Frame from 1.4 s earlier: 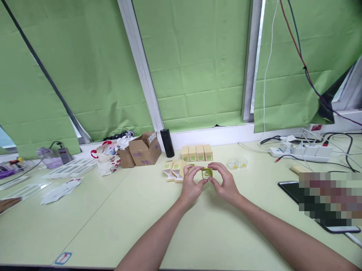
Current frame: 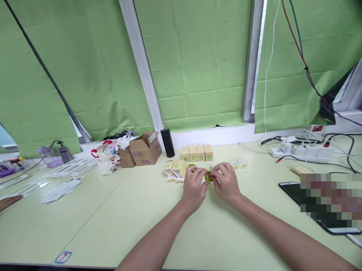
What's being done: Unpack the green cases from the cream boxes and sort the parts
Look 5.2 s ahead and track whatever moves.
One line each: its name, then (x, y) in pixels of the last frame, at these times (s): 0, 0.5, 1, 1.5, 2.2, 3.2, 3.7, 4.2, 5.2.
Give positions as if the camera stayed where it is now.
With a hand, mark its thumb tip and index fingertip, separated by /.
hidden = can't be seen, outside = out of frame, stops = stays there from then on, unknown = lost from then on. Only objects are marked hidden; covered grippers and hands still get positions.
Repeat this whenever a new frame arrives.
green case lid: (208, 177) (208, 176) (208, 175) (205, 173) (192, 165) (191, 164) (190, 165) (194, 165) (201, 163)
left hand: (208, 181)/(210, 171) (207, 179)/(210, 170) (206, 178)/(208, 169) (203, 177)/(206, 168) (193, 168)/(188, 162) (193, 168)/(187, 163) (192, 165)/(188, 163) (190, 164)/(193, 171) (200, 166)/(203, 168)
right hand: (215, 174)/(210, 177) (214, 174)/(210, 177) (214, 175)/(209, 178) (212, 176)/(209, 179) (215, 166)/(212, 169) (209, 168)/(207, 169) (210, 172)/(206, 174) (207, 193)/(203, 194) (207, 195)/(203, 195)

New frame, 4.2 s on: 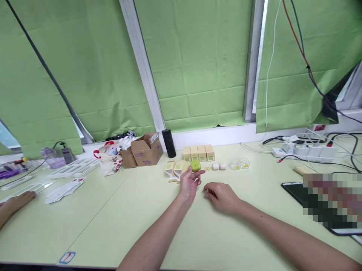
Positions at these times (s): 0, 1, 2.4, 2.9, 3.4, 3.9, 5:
cream box with green label: (210, 154) (210, 154) (210, 154) (210, 154) (210, 154) (210, 155) (209, 180)
left hand: (192, 165)/(194, 171) (201, 167)/(204, 168) (199, 175)/(202, 173) (205, 192)/(209, 190) (205, 192)/(210, 190) (204, 192)/(209, 190) (200, 184)/(202, 173)
right hand: (209, 193)/(205, 194) (209, 195)/(205, 195) (210, 194)/(205, 195) (218, 165)/(214, 165) (214, 157)/(210, 149) (215, 156)/(212, 151) (216, 187)/(212, 170)

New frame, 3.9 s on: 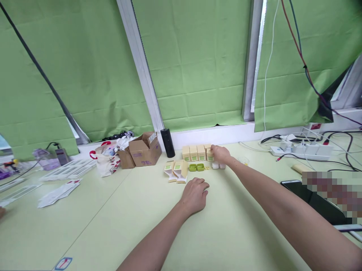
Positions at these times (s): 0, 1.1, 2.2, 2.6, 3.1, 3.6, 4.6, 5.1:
cream box with green label: (210, 154) (209, 180) stops
left hand: (205, 192)/(210, 189) (200, 184)/(203, 173) (198, 184)/(202, 181) (198, 185)/(201, 178) (211, 187)/(203, 175) (209, 183)/(203, 171) (203, 183)/(209, 179) (205, 184)/(212, 180)
right hand: (215, 155)/(212, 151) (217, 187)/(212, 170) (219, 177)/(216, 171) (219, 178)/(215, 170) (223, 179)/(216, 168) (221, 175)/(218, 167) (217, 185)/(214, 174) (217, 187)/(214, 175)

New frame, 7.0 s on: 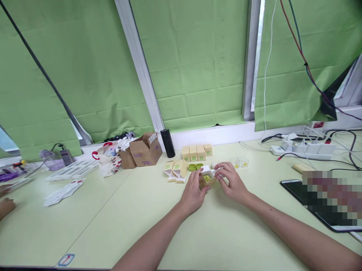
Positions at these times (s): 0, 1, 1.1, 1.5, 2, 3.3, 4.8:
cream box with green label: (206, 178) (206, 182) (207, 182) (207, 181) (205, 177) (196, 172) (209, 171)
green case with clear base: (207, 178) (210, 181) (211, 181) (212, 178) (213, 175) (217, 182) (219, 184)
left hand: (207, 187)/(204, 169) (209, 190)/(207, 172) (209, 190)/(209, 173) (207, 188)/(210, 173) (203, 183)/(203, 168) (193, 169)/(195, 168) (208, 178)/(203, 168)
right hand: (219, 177)/(215, 179) (216, 181)/(214, 180) (214, 182)/(214, 182) (213, 178)/(217, 183) (219, 169)/(221, 174) (219, 177)/(218, 178) (215, 170)/(214, 173)

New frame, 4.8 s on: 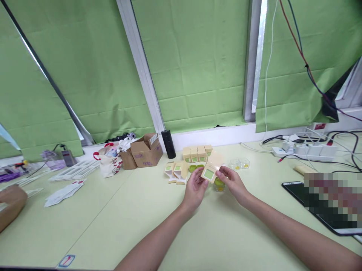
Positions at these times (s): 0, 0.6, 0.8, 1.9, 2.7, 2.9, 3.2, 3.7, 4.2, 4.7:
cream box with green label: (210, 172) (209, 174) (210, 172) (210, 172) (208, 173) (206, 172) (208, 174) (208, 175) (213, 172) (214, 179)
left hand: (209, 179)/(204, 169) (209, 181)/(204, 169) (210, 184)/(204, 169) (203, 180)/(204, 170) (206, 178)/(202, 171) (203, 175)/(200, 170) (203, 176)/(198, 169) (203, 178)/(199, 170) (205, 182)/(206, 176) (202, 188)/(213, 186)

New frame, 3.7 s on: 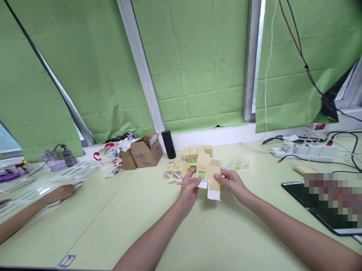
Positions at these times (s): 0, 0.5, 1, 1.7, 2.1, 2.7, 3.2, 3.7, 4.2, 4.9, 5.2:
cream box with green label: (208, 175) (213, 172) (214, 179) (197, 165) (180, 180) (178, 191) stops
green case with clear base: (222, 187) (222, 187) (222, 187) (222, 187) (222, 187) (222, 187) (220, 185) (217, 178) (218, 172) (216, 173) (212, 175)
left hand: (203, 178)/(199, 170) (205, 182)/(206, 176) (202, 188)/(213, 186) (192, 169)/(192, 172) (178, 183)/(175, 187) (173, 191)/(172, 200) (187, 185)/(189, 180) (211, 182)/(211, 174) (208, 179)/(206, 172) (209, 178)/(207, 174) (207, 176)/(205, 173)
right hand: (215, 174)/(215, 181) (215, 174)/(216, 172) unknown

